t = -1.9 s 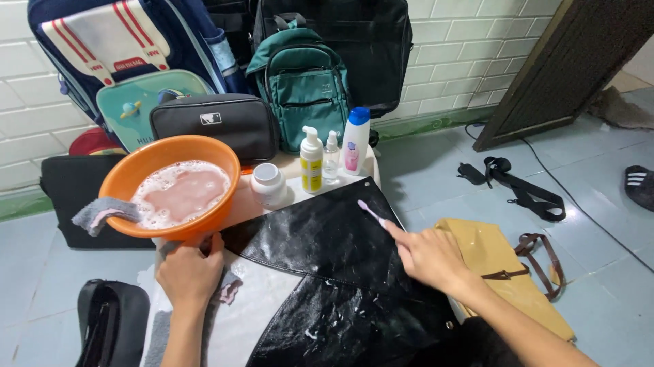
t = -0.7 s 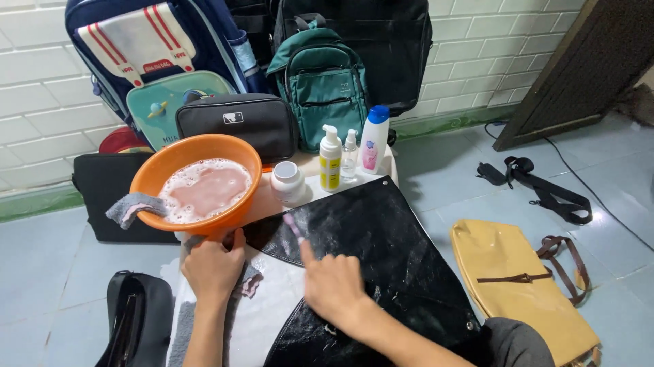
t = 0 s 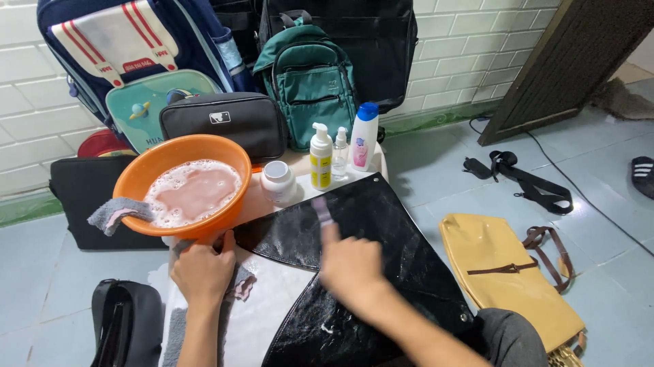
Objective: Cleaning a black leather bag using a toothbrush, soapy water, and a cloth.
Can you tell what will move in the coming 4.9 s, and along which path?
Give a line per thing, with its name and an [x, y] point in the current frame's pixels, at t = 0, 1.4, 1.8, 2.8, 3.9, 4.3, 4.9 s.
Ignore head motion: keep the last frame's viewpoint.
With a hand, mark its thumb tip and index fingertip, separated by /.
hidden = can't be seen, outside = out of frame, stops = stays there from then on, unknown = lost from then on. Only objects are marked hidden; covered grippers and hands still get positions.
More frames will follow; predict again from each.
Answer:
purple and white toothbrush: [326, 221] [373, 203] [384, 188] [390, 220] [362, 257] [361, 219] [367, 250]
right hand: [331, 251]/[338, 227] [390, 223]/[378, 207] [394, 209]/[387, 195] [405, 250]/[403, 223] [388, 288]/[369, 263] [385, 238]/[362, 223] [399, 275]/[374, 254]

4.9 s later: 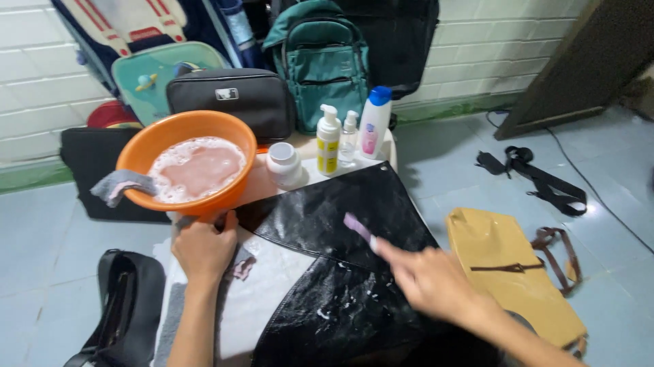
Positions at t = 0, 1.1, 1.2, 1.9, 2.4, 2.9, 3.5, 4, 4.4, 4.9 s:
purple and white toothbrush: [371, 240] [354, 279] [358, 255] [361, 266] [348, 209] [327, 241] [406, 217] [366, 222] [390, 193] [358, 208]
right hand: [401, 267]/[378, 244] [384, 320]/[368, 280] [382, 288]/[369, 256] [386, 307]/[370, 264] [360, 240]/[360, 216] [350, 261]/[340, 245] [423, 240]/[409, 218] [387, 249]/[370, 217] [399, 221]/[400, 195] [377, 230]/[359, 212]

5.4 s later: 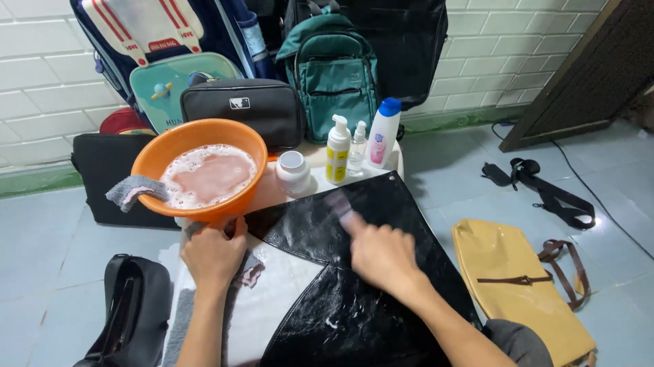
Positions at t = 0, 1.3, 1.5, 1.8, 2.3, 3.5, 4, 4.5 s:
purple and white toothbrush: [347, 216] [271, 232] [272, 243] [297, 240] [294, 211] [414, 242] [433, 281] [450, 279]
left hand: [240, 215]/[231, 239] [239, 226]/[227, 240] [238, 230]/[228, 241] [240, 234]/[228, 240] [241, 230]/[236, 242] [250, 217]/[236, 242] [246, 221]/[231, 244] [244, 218]/[223, 238]
right hand: [354, 242]/[360, 233] [287, 262]/[281, 232] [296, 270]/[286, 244] [320, 268]/[311, 243] [323, 209]/[308, 207] [453, 227]/[432, 235] [467, 290]/[452, 288] [475, 296]/[476, 302]

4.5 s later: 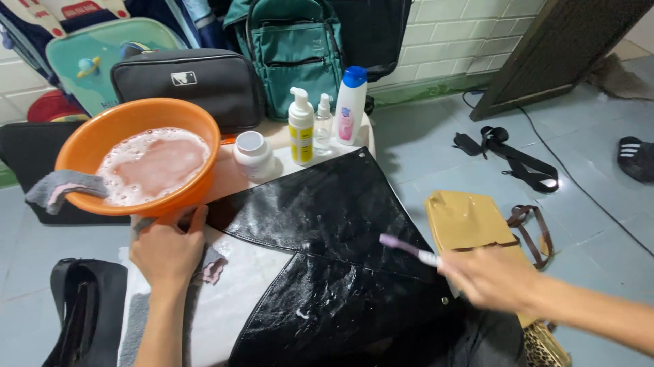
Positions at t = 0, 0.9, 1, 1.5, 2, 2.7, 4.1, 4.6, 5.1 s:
purple and white toothbrush: [423, 255] [391, 274] [407, 218] [377, 276] [368, 230] [355, 224] [310, 250] [363, 251] [374, 253]
right hand: [448, 270]/[450, 276] [412, 293]/[422, 297] [426, 232]/[436, 236] [399, 292]/[413, 296] [391, 247]/[404, 246] [376, 237]/[390, 245] [326, 262]/[348, 266] [383, 277]/[377, 266] [394, 276]/[386, 259]

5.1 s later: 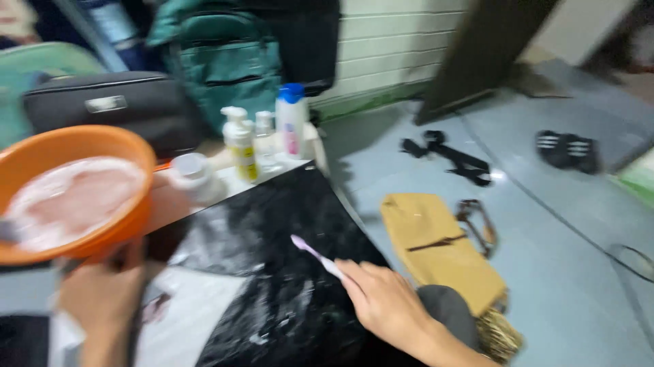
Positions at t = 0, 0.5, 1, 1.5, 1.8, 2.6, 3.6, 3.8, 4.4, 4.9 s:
purple and white toothbrush: [326, 263] [325, 223] [337, 201] [321, 175] [322, 175] [300, 190] [278, 203] [257, 210] [215, 238] [198, 258]
left hand: [135, 241]/[117, 259] [136, 242]/[124, 265] [137, 239]/[121, 277] [135, 240]/[120, 274] [135, 239]/[124, 269] [137, 241]/[123, 272] [139, 241]/[125, 271] [141, 240]/[126, 270] [137, 245]/[124, 260] [137, 245]/[127, 260]
right hand: [346, 283]/[338, 267] [341, 248]/[334, 225] [351, 219]/[343, 207] [336, 193]/[330, 185] [335, 189]/[335, 191] [315, 211]/[313, 201] [293, 225]/[290, 213] [275, 231]/[268, 214] [242, 259]/[229, 245] [230, 274]/[211, 258]

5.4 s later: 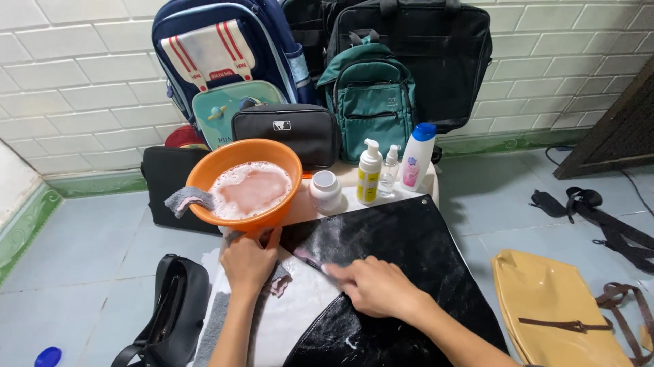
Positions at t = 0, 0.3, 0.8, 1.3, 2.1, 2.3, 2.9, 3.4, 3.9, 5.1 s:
purple and white toothbrush: [322, 267] [345, 276] [385, 284] [419, 319] [447, 340] [480, 347] [454, 250] [469, 267] [454, 224] [404, 234]
right hand: [348, 284]/[330, 274] [373, 295]/[350, 283] [414, 312]/[392, 292] [451, 364]/[429, 327] outside/[462, 346] outside/[500, 356] [474, 270]/[458, 254] [504, 284]/[474, 267] [490, 250]/[462, 232] [429, 259]/[412, 241]

